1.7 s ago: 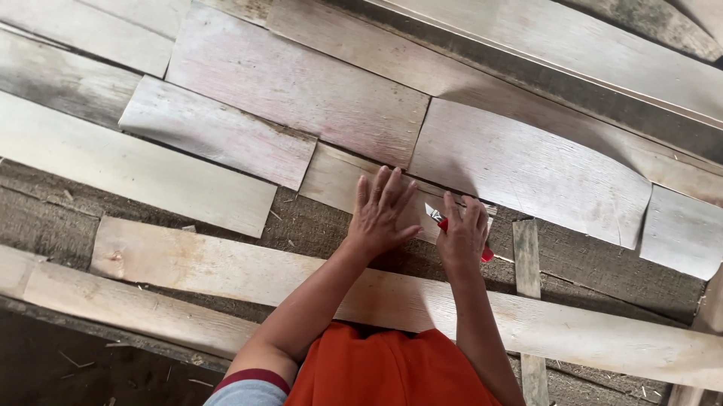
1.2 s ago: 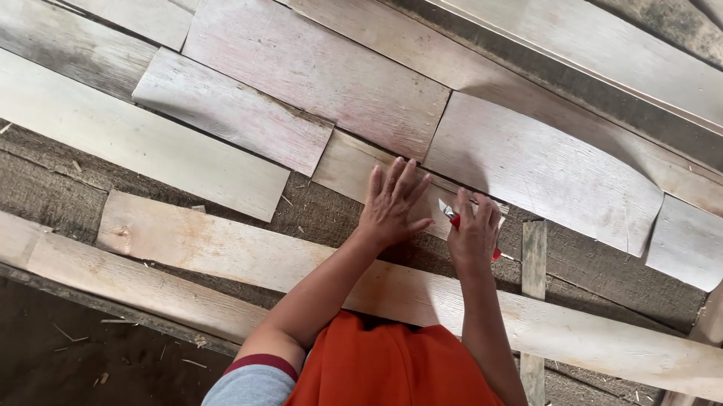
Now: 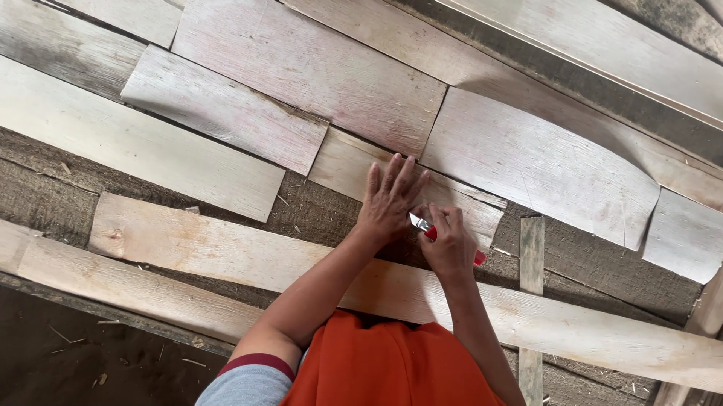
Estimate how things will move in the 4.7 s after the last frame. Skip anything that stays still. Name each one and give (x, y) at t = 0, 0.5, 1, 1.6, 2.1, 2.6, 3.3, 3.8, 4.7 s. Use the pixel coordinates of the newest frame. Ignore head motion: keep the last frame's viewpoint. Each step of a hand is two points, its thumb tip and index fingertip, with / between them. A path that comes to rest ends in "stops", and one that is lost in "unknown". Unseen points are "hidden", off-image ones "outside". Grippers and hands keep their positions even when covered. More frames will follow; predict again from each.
red utility knife: (445, 238) (443, 239) (460, 228) (457, 229) (470, 236) (488, 246) (486, 250) (498, 286) (539, 367)
long pale veneer strip: (418, 297) (418, 297) (418, 297) (418, 297) (418, 297) (418, 297) (418, 297) (418, 297) (440, 362)
narrow gray wooden slat: (531, 318) (531, 318) (531, 318) (531, 318) (531, 318) (531, 318) (531, 318) (531, 318) (512, 307)
left hand: (426, 206)/(429, 172) (425, 207)/(429, 173) (423, 208)/(429, 172) (423, 207)/(431, 174) (426, 210)/(431, 175) (428, 210)/(433, 174) (429, 210)/(432, 173) (444, 279)/(453, 261) (477, 348)/(518, 306)
right hand: (429, 233)/(431, 204) (426, 234)/(429, 205) (445, 217)/(454, 186) (436, 220)/(450, 183) (439, 214)/(473, 189) (451, 239)/(482, 205) (453, 241)/(478, 209) (478, 268)/(479, 257) (508, 347)/(522, 336)

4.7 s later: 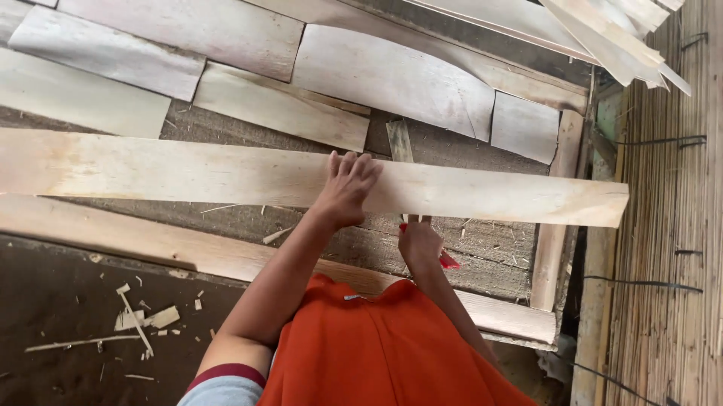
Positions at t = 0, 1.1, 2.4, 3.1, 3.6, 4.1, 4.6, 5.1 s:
red utility knife: (427, 245) (412, 191) (375, 196) (371, 183) (370, 183) (370, 184) (383, 153) (367, 130)
long pale veneer strip: (282, 178) (383, 213) (408, 202) (398, 189) (396, 187) (394, 187) (419, 186) (413, 179)
narrow gray wooden slat: (416, 220) (351, 259) (351, 259) (351, 259) (351, 259) (351, 259) hidden hidden
left hand: (352, 214)/(379, 171) (408, 242)/(429, 232) (307, 175)/(284, 155) (307, 162)/(284, 142) (306, 161)/(282, 141) (306, 165)/(281, 142) (320, 144)/(305, 118) (322, 147)/(302, 121)
right hand: (397, 232)/(411, 225) (381, 198)/(376, 188) (357, 212)/(350, 163) (355, 196)/(348, 151) (354, 195)/(348, 150) (350, 199)/(346, 154) (365, 155)/(374, 143) (354, 123)/(347, 103)

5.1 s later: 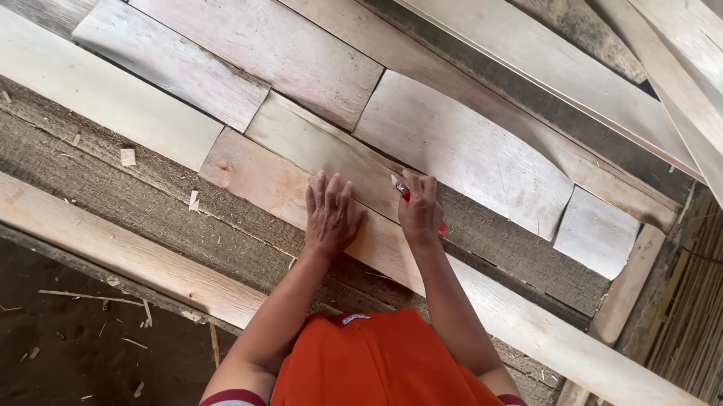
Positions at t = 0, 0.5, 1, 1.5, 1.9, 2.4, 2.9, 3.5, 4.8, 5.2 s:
red utility knife: (418, 205) (414, 191) (413, 192) (418, 185) (417, 189) (413, 215) (412, 213) (430, 282) stops
long pale veneer strip: (458, 288) (455, 279) (454, 279) (458, 279) (456, 279) (452, 281) (456, 286) (443, 283) stops
right hand: (405, 194)/(404, 173) (400, 184)/(399, 167) (395, 184)/(393, 160) (401, 180)/(406, 172) (399, 178)/(404, 174) (383, 211)/(394, 183) (382, 212)/(393, 183) (391, 290)/(408, 239) stops

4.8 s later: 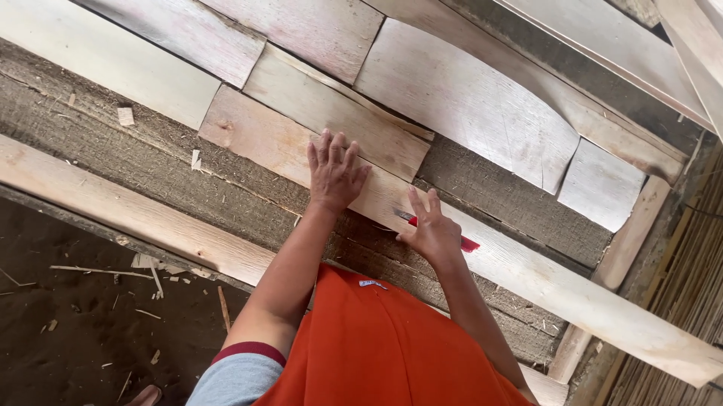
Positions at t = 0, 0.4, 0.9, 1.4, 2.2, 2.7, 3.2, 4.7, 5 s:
red utility knife: (435, 230) (434, 230) (432, 234) (428, 261) (408, 302) (534, 320) (575, 320) (570, 345) (573, 351)
long pale veneer strip: (448, 235) (448, 231) (444, 238) (443, 226) (458, 227) (450, 226) (448, 229) (466, 243) (466, 243)
narrow gray wooden slat: hidden hidden hidden (407, 311) (426, 326) (524, 309) (522, 313) (578, 316) (583, 325)
left hand: (371, 167)/(356, 143) (372, 167)/(357, 143) (369, 178)/(362, 151) (377, 210)/(375, 205) (387, 215)/(379, 195) (411, 230)/(387, 194) (425, 225)/(410, 199) (542, 276)/(567, 256) (575, 299)/(594, 286)
right hand: (399, 241)/(412, 190) (398, 240)/(412, 190) (399, 235)/(409, 193) (403, 266)/(409, 238) (395, 307)/(394, 287) (515, 297)/(529, 274) (553, 327)/(560, 280) (552, 325)/(574, 317) (556, 330)/(579, 323)

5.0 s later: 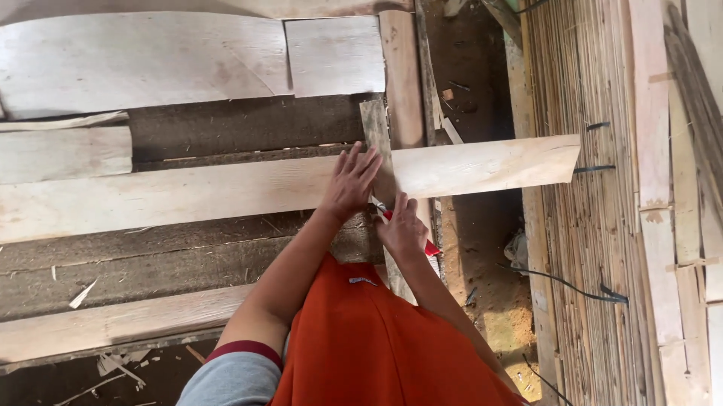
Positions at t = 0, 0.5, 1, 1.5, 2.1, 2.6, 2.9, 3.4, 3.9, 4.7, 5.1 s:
red utility knife: (404, 228) (405, 229) (408, 228) (416, 198) (419, 199) (409, 185) (406, 184) (403, 190) (418, 194) (415, 197) (410, 196)
left hand: (377, 180)/(384, 157) (383, 185)/(381, 156) (382, 193)/(380, 157) (382, 193)/(382, 156) (384, 194)/(382, 155) (384, 200)/(382, 155) stops
right hand: (375, 219)/(399, 198) (378, 221)/(395, 202) (377, 223)/(395, 196) (405, 205)/(413, 187) (416, 183)/(415, 181) (396, 172)/(399, 172) (395, 172)/(398, 172) (396, 168)/(397, 168) (414, 177)/(411, 176) (407, 178)/(404, 181) (404, 174)/(402, 176)

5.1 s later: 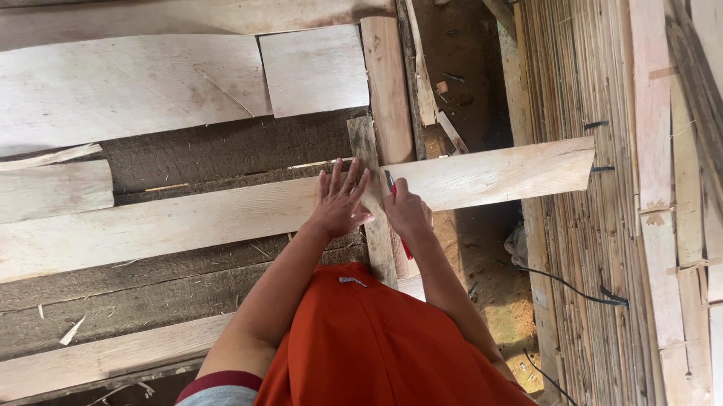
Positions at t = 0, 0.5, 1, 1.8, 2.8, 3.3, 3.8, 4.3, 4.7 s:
red utility knife: (399, 215) (395, 210) (395, 217) (403, 240) (395, 228) (403, 266) (393, 214) (397, 232) (395, 234)
right hand: (391, 194)/(390, 195) (383, 188)/(386, 189) (383, 198)/(384, 195) (391, 215)/(393, 215) (380, 204)/(382, 202) (393, 247)/(393, 247) (378, 185)/(383, 183) (382, 207)/(385, 202) (378, 211)/(384, 206)

